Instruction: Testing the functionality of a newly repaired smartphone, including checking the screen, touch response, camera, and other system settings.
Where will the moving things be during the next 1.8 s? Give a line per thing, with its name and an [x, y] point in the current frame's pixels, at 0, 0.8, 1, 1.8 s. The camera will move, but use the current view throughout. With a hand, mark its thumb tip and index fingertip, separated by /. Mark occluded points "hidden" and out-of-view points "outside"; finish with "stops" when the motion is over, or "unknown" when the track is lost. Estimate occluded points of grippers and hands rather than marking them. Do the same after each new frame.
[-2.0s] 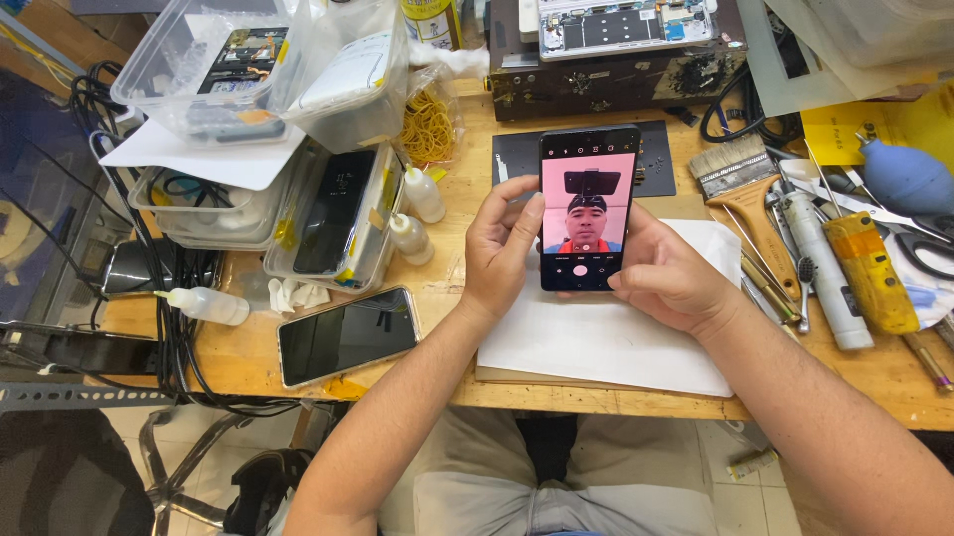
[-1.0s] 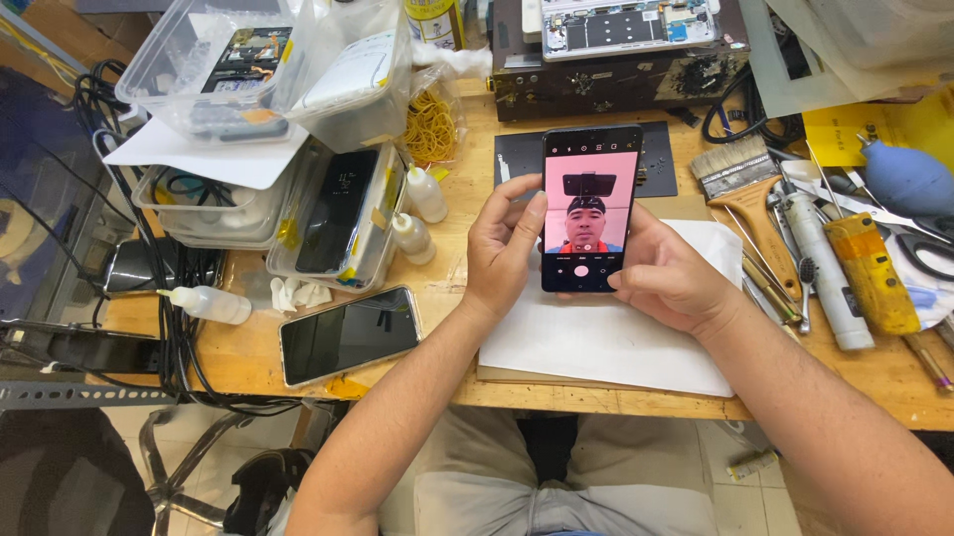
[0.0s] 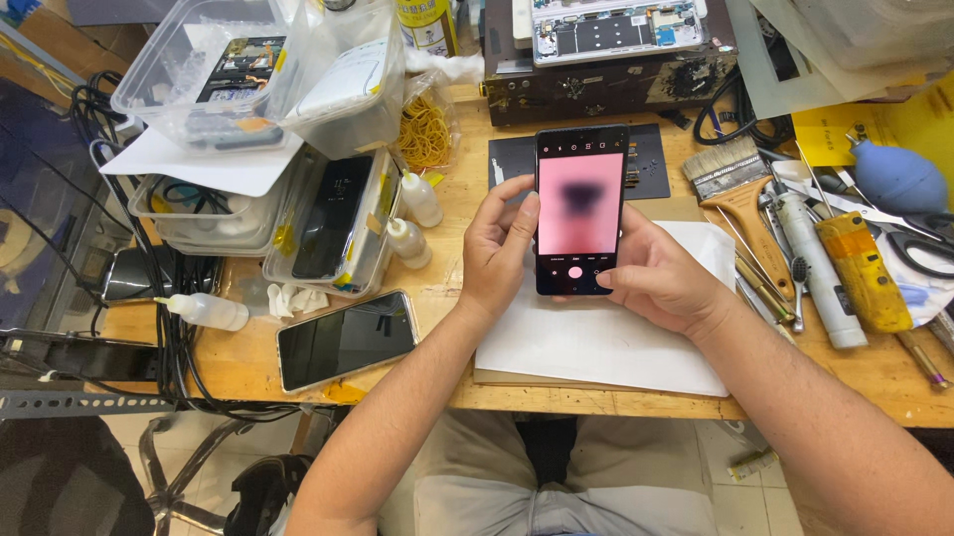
black smartphone with lit screen: [578, 211] [578, 206] [578, 209] [606, 277]
left hand: [530, 209]/[537, 184] [530, 207]/[538, 180] [530, 207]/[538, 179] [426, 182]/[458, 201]
right hand: [593, 291]/[575, 211] [588, 301]/[573, 204] [587, 300]/[572, 203] [592, 284]/[606, 261]

